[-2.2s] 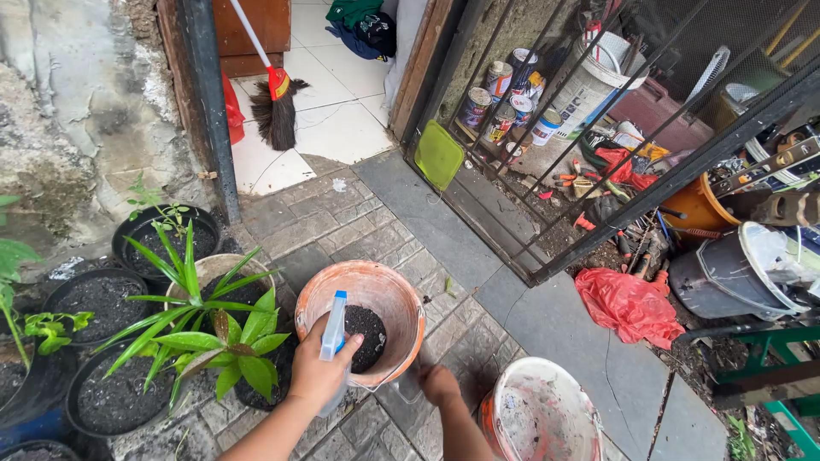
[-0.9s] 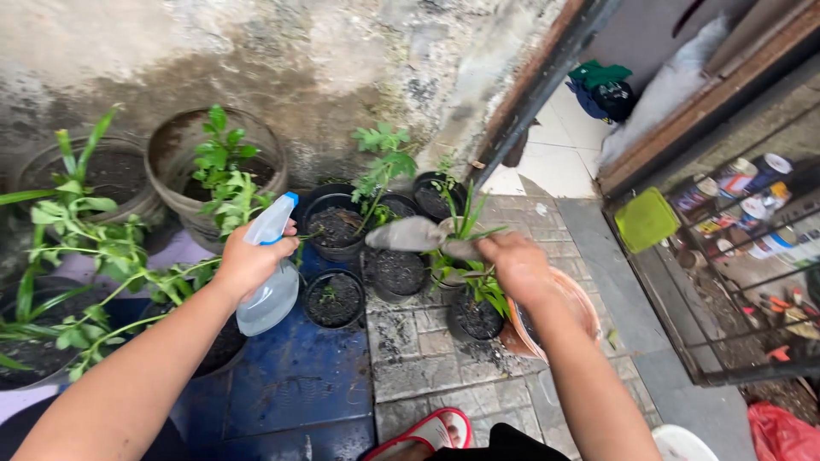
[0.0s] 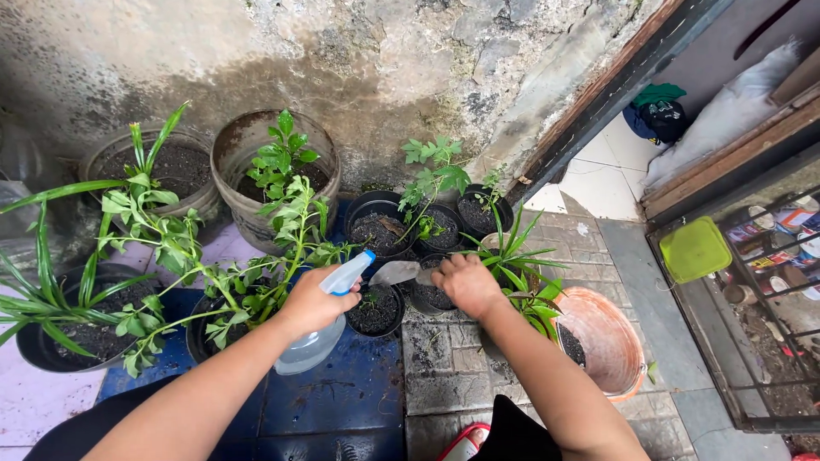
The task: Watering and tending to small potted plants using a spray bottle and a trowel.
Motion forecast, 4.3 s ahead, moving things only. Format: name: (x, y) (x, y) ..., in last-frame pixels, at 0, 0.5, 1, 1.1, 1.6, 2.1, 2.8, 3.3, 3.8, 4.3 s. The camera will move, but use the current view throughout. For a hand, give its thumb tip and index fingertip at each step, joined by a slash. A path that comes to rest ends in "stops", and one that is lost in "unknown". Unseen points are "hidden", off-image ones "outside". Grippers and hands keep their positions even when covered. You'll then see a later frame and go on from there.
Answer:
clear spray bottle with blue nozzle: (316, 324) (301, 340) (295, 348) (292, 348) (295, 347) (294, 345) (305, 340) (308, 343) (317, 335) (309, 332)
metal garden trowel: (410, 273) (403, 285) (399, 279) (405, 277) (405, 286) (432, 346) (409, 360) (406, 367) stops
left hand: (359, 301)/(356, 286) (344, 318)/(340, 302) (338, 321)/(331, 307) (338, 321)/(332, 308) (340, 321)/(333, 306) (341, 321)/(334, 305) (350, 313)/(344, 301) (348, 312)/(342, 302) (359, 305)/(351, 293) (351, 307)/(345, 293)
right hand: (447, 286)/(440, 282) (446, 296)/(437, 291) (451, 286)/(431, 283) (454, 293)/(439, 290) (444, 301)/(438, 301) (482, 351)/(481, 332) (450, 337)/(451, 337) (380, 308)/(371, 287) (389, 309)/(372, 296) (388, 307)/(374, 299)

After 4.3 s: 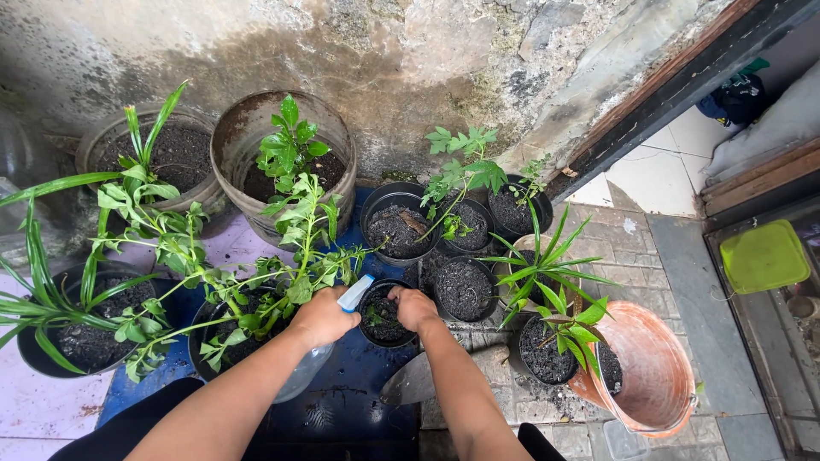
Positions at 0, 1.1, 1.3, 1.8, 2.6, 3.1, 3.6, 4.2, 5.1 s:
clear spray bottle with blue nozzle: (314, 346) (317, 346) (314, 344) (321, 349) (388, 356) (421, 343) (430, 330) (435, 334) (417, 320)
left hand: (361, 321)/(355, 302) (362, 320)/(358, 302) (363, 319)/(356, 300) (368, 323)/(365, 305) (435, 340)/(441, 324) (472, 327)/(467, 310) (476, 321)/(467, 302) (485, 329)/(476, 313) (456, 308)/(448, 299)
right hand: (404, 309)/(389, 298) (391, 305)/(371, 311) (411, 308)/(412, 315) (388, 335)/(397, 318) (536, 275)/(520, 271) (506, 284)/(498, 273) (514, 275)/(503, 265) (505, 287)/(496, 278) (479, 311)/(476, 319)

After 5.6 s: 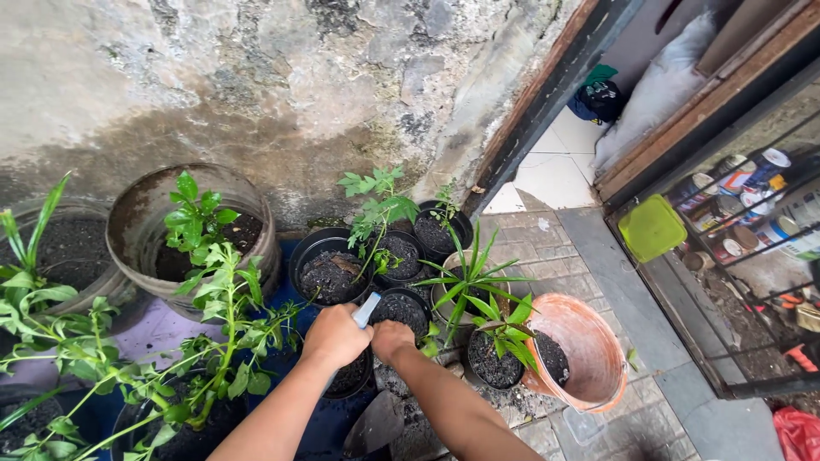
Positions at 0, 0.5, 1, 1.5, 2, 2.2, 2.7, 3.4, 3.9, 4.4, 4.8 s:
clear spray bottle with blue nozzle: (336, 346) (324, 356) (322, 374) (305, 386) (364, 366) (370, 362) (397, 359) (391, 351) (380, 357) (377, 358) (374, 362)
left hand: (369, 329)/(364, 321) (367, 335)/(358, 326) (364, 359)/(353, 348) (362, 375)/(357, 359) (407, 345)/(400, 331) (409, 339)/(403, 325) (437, 339)/(432, 329) (435, 329)/(425, 318) (424, 329)/(416, 321) (420, 333)/(411, 327) (422, 341)/(413, 336)
right hand: (374, 330)/(380, 340) (410, 285)/(405, 284) (456, 294)/(445, 287) (461, 292)/(455, 283) (445, 278)/(438, 271) (437, 275)/(426, 264) (470, 285)/(471, 274) (507, 283)/(511, 281) (531, 306)/(524, 298) (521, 309)/(514, 301) (522, 307)/(513, 299)

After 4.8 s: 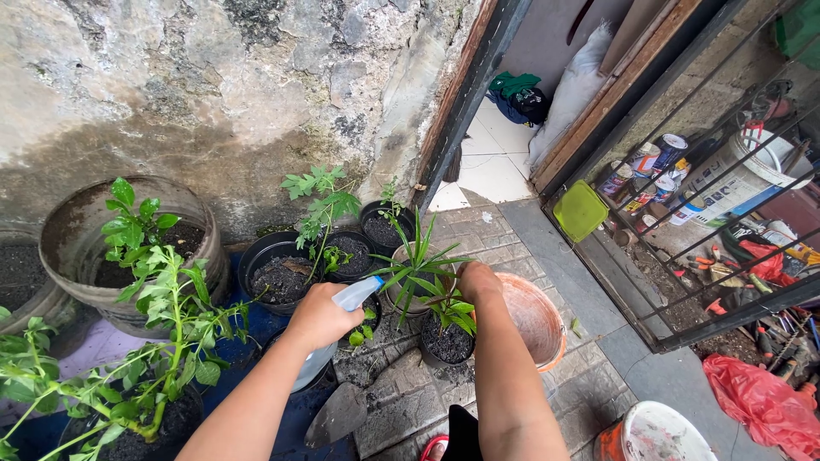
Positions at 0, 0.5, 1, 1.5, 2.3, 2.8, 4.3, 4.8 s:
clear spray bottle with blue nozzle: (320, 338) (312, 330) (305, 322) (305, 325) (279, 324) (261, 321) (294, 325) (294, 324)
left hand: (364, 313)/(357, 311) (347, 295)/(343, 286) (332, 278)/(324, 276) (333, 279)/(320, 266) (294, 267)/(278, 269) (264, 260)/(249, 264) (321, 276)/(309, 268) (320, 277)/(310, 266)
right hand: (464, 284)/(456, 279) (465, 285)/(457, 281) (462, 285)/(455, 281) (459, 285)/(453, 280) (455, 282)/(450, 283) stops

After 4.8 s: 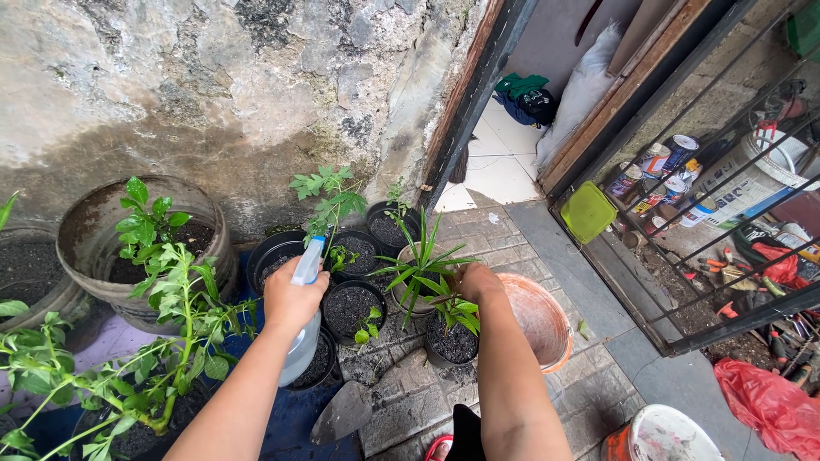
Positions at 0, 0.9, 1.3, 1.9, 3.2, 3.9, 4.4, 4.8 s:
clear spray bottle with blue nozzle: (300, 320) (312, 320) (312, 316) (318, 324) (330, 336) (351, 339) (361, 318) (426, 299)
left hand: (326, 275)/(317, 263) (342, 278)/(333, 274) (337, 273)/(326, 265) (357, 298)/(351, 290) (374, 317)/(369, 312) (392, 310)/(383, 296) (388, 276)/(329, 247) (397, 292)/(355, 246)
right hand: (457, 287)/(455, 286) (461, 289)/(458, 286) (457, 289)/(457, 284) (458, 289)/(458, 284) (474, 294)/(475, 288) (452, 283)/(452, 278) (358, 305)/(341, 262) (417, 257)/(404, 238)

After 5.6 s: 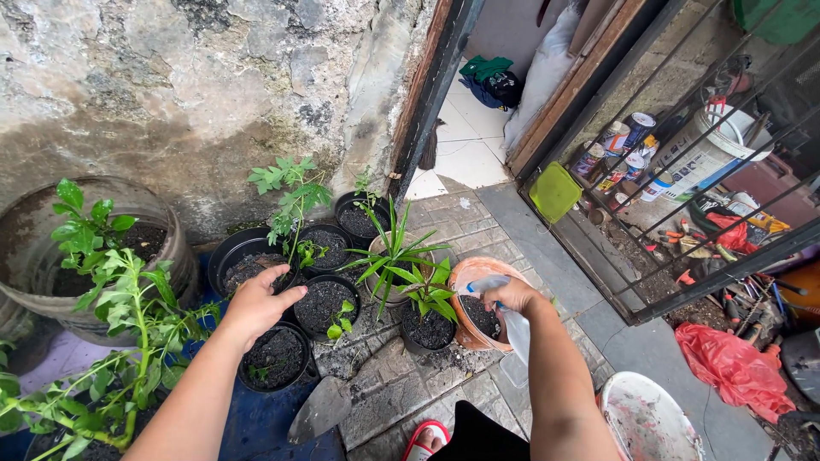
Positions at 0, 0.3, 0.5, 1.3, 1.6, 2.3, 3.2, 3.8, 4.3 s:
clear spray bottle with blue nozzle: (510, 320) (500, 317) (497, 318) (500, 319) (502, 317) (500, 311) (491, 319) (504, 332) (503, 328)
left hand: (304, 290)/(287, 268) (302, 294)/(285, 271) (301, 295)/(286, 272) (305, 299)/(292, 273) (305, 301)/(293, 276) (305, 303)/(292, 278) (306, 305)/(293, 280) (296, 305)/(284, 279) (302, 308)/(291, 279)
right hand: (484, 302)/(483, 303) (471, 301)/(464, 293) (467, 301)/(463, 300) (469, 303)/(463, 295) (474, 298)/(474, 297) (473, 295)/(474, 297) (464, 309)/(461, 307) (472, 335)/(466, 325) (461, 340)/(463, 323)

